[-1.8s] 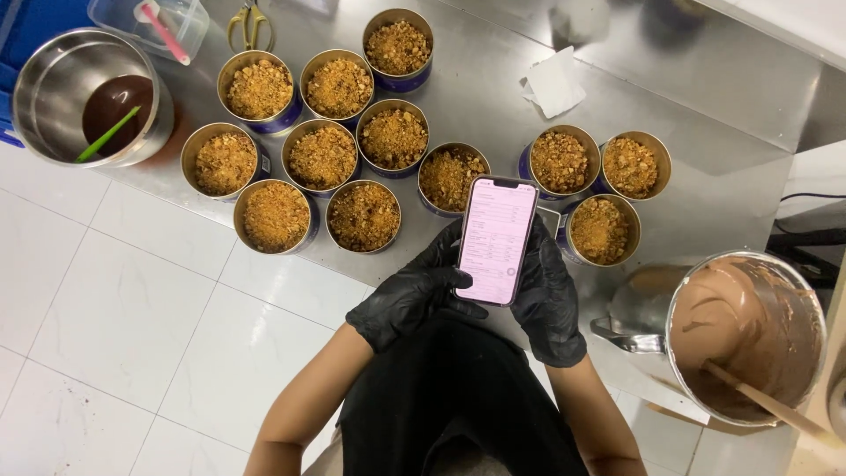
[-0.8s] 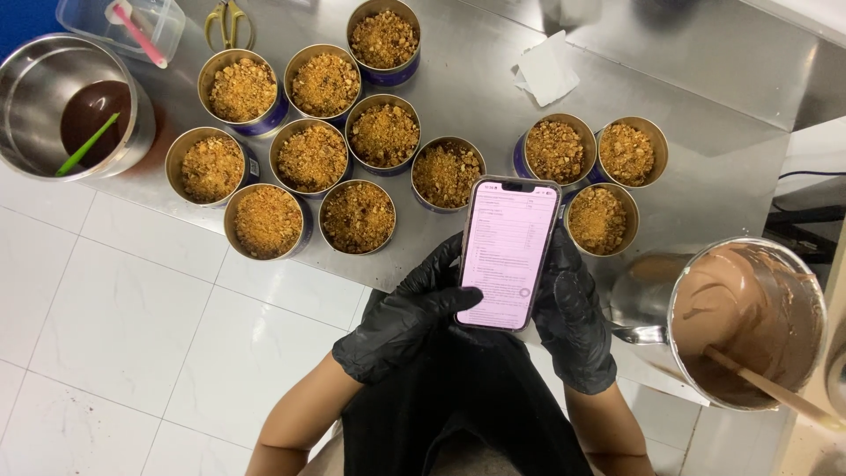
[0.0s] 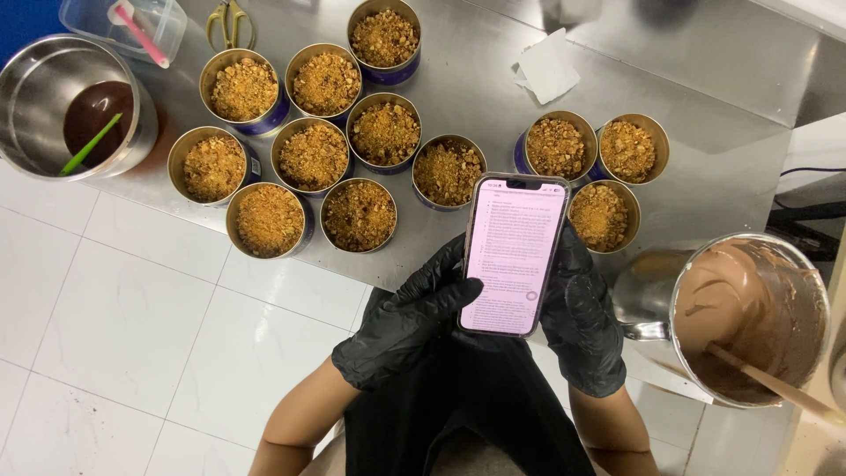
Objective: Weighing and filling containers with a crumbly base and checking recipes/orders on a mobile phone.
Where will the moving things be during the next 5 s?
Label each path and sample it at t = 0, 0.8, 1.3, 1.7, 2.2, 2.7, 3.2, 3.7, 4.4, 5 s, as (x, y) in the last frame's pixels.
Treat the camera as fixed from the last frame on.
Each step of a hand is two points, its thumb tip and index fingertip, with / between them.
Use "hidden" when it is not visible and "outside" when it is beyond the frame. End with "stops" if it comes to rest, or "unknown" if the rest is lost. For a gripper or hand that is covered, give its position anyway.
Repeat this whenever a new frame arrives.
left hand: (478, 296)/(478, 236) (481, 305)/(482, 233) (479, 306)/(478, 237) (479, 309)/(481, 238) (483, 310)/(483, 239) (479, 314)/(481, 246) (478, 297)/(481, 242) (479, 313)/(485, 240) (476, 299)/(478, 235) (480, 311)/(482, 244)
right hand: (579, 279)/(553, 216) (574, 269)/(553, 216) (575, 270)/(552, 216) (590, 287)/(551, 214) (586, 289)/(553, 217) (586, 287)/(554, 219) (592, 295)/(557, 219) (591, 297)/(554, 216) (587, 298)/(552, 219) (582, 294)/(554, 222)

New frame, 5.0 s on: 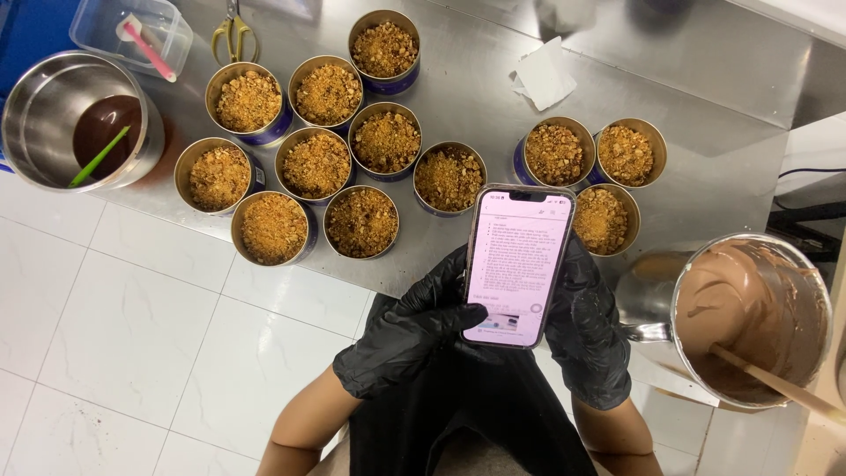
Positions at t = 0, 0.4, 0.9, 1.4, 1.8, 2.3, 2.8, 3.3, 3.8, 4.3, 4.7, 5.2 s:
smartphone with lit screen: (518, 266) (517, 270) (518, 273) (519, 277) (519, 279) (521, 280) (517, 281) (512, 281) (511, 280) (517, 279) (518, 279) (477, 268)
left hand: (483, 314)/(483, 248) (482, 319)/(483, 249) (480, 324)/(479, 251) (479, 325)/(479, 252) (481, 325)/(479, 251) (483, 317)/(482, 250) (480, 318)/(481, 249) (477, 327)/(478, 254) (478, 319)/(477, 251) (479, 324)/(482, 250) (477, 319)/(477, 251) (441, 297)/(452, 252)
right hand: (582, 294)/(554, 224) (584, 296)/(553, 225) (581, 295)/(555, 231) (578, 294)/(553, 230) (577, 297)/(552, 229) (579, 293)/(554, 230) (578, 299)/(552, 230) (575, 301)/(550, 231) (571, 299)/(548, 233) (576, 299)/(551, 227) (573, 300)/(547, 233) (502, 266)/(490, 237)

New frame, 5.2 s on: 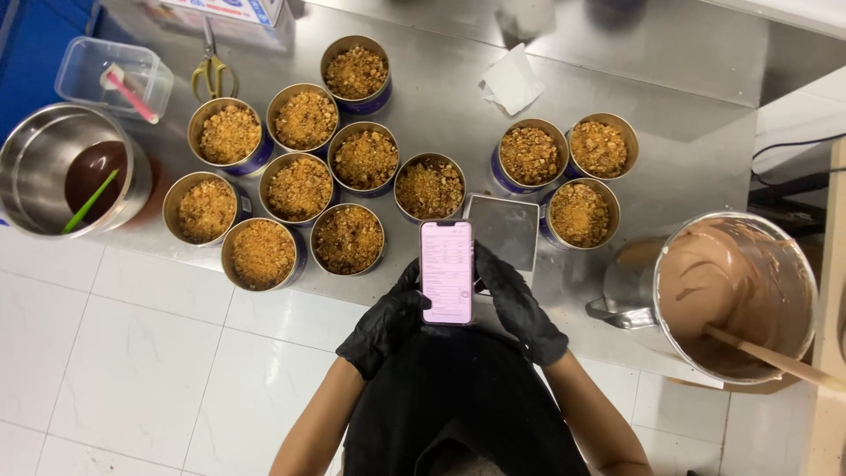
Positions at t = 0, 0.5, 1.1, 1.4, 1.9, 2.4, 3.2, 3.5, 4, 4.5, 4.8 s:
smartphone with lit screen: (447, 272) (422, 277) (399, 274) (433, 274) stops
steel mixing bowl of chocolate cream: (730, 297) (730, 297) (730, 297) (730, 297) (712, 309) (724, 243) (762, 235) (742, 238) (751, 237) stops
wooden-handled spatula: (772, 358) (772, 358) (772, 358) (772, 358) (772, 358) (772, 358) (788, 261) outside (782, 285) (759, 269) outside
left hand: (426, 305)/(435, 260) (408, 298)/(417, 270) (392, 307)/(373, 272) (475, 307)/(482, 281) (620, 349)/(629, 330) (662, 331)/(671, 302) (679, 334)/(684, 308) (668, 318)/(672, 316) (683, 318)/(668, 321) (681, 320)/(662, 324) (680, 323)/(656, 327)
right hand: (481, 269)/(469, 241) (444, 276)/(432, 281) (494, 298)/(476, 291) (574, 325)/(560, 310) (621, 352)/(647, 342) (711, 304)/(711, 289) (760, 252)/(777, 256) (834, 254)/(839, 249) (782, 297)/(777, 300) (743, 272)/(757, 275) (835, 266)/(822, 243)

